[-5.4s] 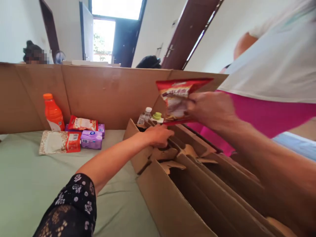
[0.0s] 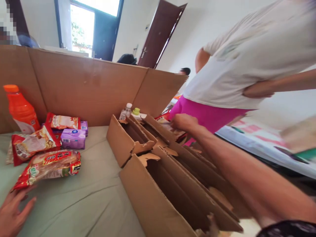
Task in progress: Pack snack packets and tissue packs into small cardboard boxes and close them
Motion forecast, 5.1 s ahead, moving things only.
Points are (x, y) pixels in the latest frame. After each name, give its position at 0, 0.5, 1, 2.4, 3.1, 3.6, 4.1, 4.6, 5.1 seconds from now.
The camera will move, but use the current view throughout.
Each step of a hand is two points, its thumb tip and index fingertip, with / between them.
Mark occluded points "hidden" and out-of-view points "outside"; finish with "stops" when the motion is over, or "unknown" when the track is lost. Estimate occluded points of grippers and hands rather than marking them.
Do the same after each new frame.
small red snack packet: hidden (88, 115) (59, 125) stops
large rice cracker bag: (49, 167) (21, 186) outside outside outside outside (48, 198) (30, 224) (68, 184)
small cardboard box: (165, 197) (165, 197) (165, 197) (158, 193) outside outside outside (17, 206) (24, 177)
left hand: (34, 195)/(35, 189) (29, 205)/(36, 201) (4, 209)/(12, 207) (21, 219)/(18, 192) outside outside unknown
right hand: (172, 123)/(175, 122) (98, 107)/(97, 111) (71, 153)/(75, 152) (162, 235)/(150, 227) unknown

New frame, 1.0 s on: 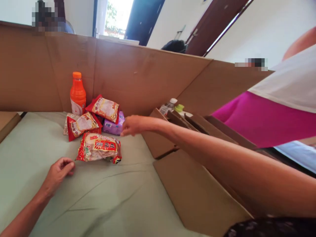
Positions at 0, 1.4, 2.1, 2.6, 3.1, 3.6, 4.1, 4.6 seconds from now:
large rice cracker bag: (99, 148) (99, 148) (99, 148) (99, 148) (122, 158) (150, 162) (140, 151) (192, 229)
small cardboard box: (197, 191) (207, 182) (101, 200) (107, 213) (96, 183) (86, 160) (86, 143) (90, 143)
left hand: (76, 160)/(74, 161) (91, 169)/(90, 150) outside/(57, 180) outside/(50, 191) unknown
right hand: (120, 132)/(121, 132) (222, 210)/(205, 203) outside/(146, 229) (112, 149)/(110, 144) (138, 162)/(134, 155) (117, 176)/(116, 159) (140, 160)/(133, 151) (171, 228)/(158, 206)

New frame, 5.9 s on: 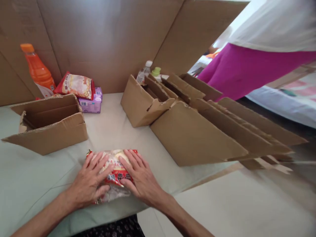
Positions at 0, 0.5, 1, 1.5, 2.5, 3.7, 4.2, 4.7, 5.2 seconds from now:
large rice cracker bag: (113, 172) (112, 163) (111, 179) outside (40, 133) (50, 127) (50, 127) hidden hidden
small cardboard box: (50, 125) (50, 125) (50, 125) (50, 131) (50, 135) (57, 135) (55, 134) (58, 134) (56, 146)
left hand: (106, 178)/(114, 160) (99, 163)/(96, 145) (96, 177)/(86, 153) (33, 142)/(39, 124) (19, 150)/(26, 150) (19, 151)/outside (29, 137)/(22, 121) (32, 136)/(41, 127) (42, 175)/(35, 157)
right hand: (119, 170)/(115, 152) (121, 153)/(116, 138) (120, 183)/(111, 153) (78, 86)/(97, 54) (58, 126)/(59, 127) (65, 117)/(63, 111) (81, 132)/(76, 117) (74, 139)/(68, 124) (82, 137)/(73, 130)

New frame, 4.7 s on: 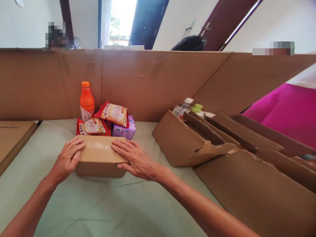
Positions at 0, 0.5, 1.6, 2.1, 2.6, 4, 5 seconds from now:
small red snack packet: (114, 114) (114, 114) (114, 114) (114, 114) (114, 114) (114, 111) (128, 174)
small cardboard box: (100, 156) (97, 168) (14, 126) hidden hidden (31, 118) (31, 118)
small cardboard box: (184, 142) (184, 142) (184, 142) (184, 142) (147, 160) hidden (129, 177)
left hand: (78, 152)/(85, 145) (82, 199)/(81, 176) (1, 128)/outside unknown
right hand: (115, 166)/(109, 147) (122, 165)/(113, 154) (78, 177)/(73, 172) (161, 152)/(159, 141) (177, 175)/(172, 175) (120, 107)/(119, 106) (167, 183)/(159, 194)

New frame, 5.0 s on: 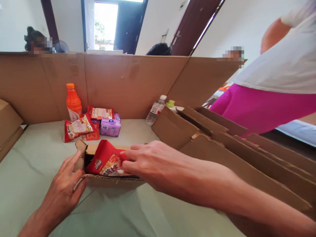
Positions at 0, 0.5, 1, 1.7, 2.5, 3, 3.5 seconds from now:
small red snack packet: (109, 163) (108, 144) (102, 163) (116, 163) (116, 163) hidden hidden
small cardboard box: (114, 168) (117, 166) (118, 164) (118, 164) (117, 162) (116, 164) (119, 164)
left hand: (83, 176)/(84, 178) (84, 174)/(85, 179) (83, 175)/(85, 179) (95, 174)/(95, 177) (96, 170)/(94, 158) (95, 168)/(99, 152) (95, 179)/(101, 162)
right hand: (140, 166)/(133, 175) (136, 150)/(131, 157) (121, 165)/(113, 169) (136, 147)/(125, 147) (141, 151)/(131, 152) (138, 167)/(127, 154) (144, 179)/(136, 159)

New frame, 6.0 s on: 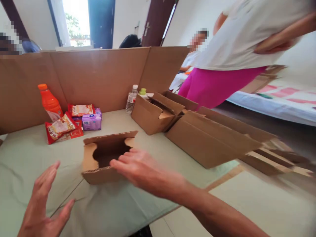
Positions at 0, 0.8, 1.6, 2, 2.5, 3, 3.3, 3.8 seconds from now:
small cardboard box: (109, 158) (92, 157) (94, 163) (92, 161) (90, 159) (94, 159) (89, 158) (90, 160)
purple tissue pack: (92, 122) (89, 123) (84, 142) (92, 151) (86, 162) (84, 161) (86, 157) hidden
left hand: (68, 195)/(57, 168) (65, 176)/(71, 171) (66, 173)/(69, 170) (65, 175)/(69, 173) (65, 175)/(70, 175) (68, 175)/(74, 165) (68, 173)/(66, 156) (69, 165)/(67, 151)
right hand: (123, 169)/(119, 172) (93, 120)/(93, 114) (93, 150)/(93, 134) (103, 152)/(100, 146) (94, 160)/(90, 157) (95, 159)/(92, 155) (113, 161)/(111, 149) (108, 158)/(102, 145)

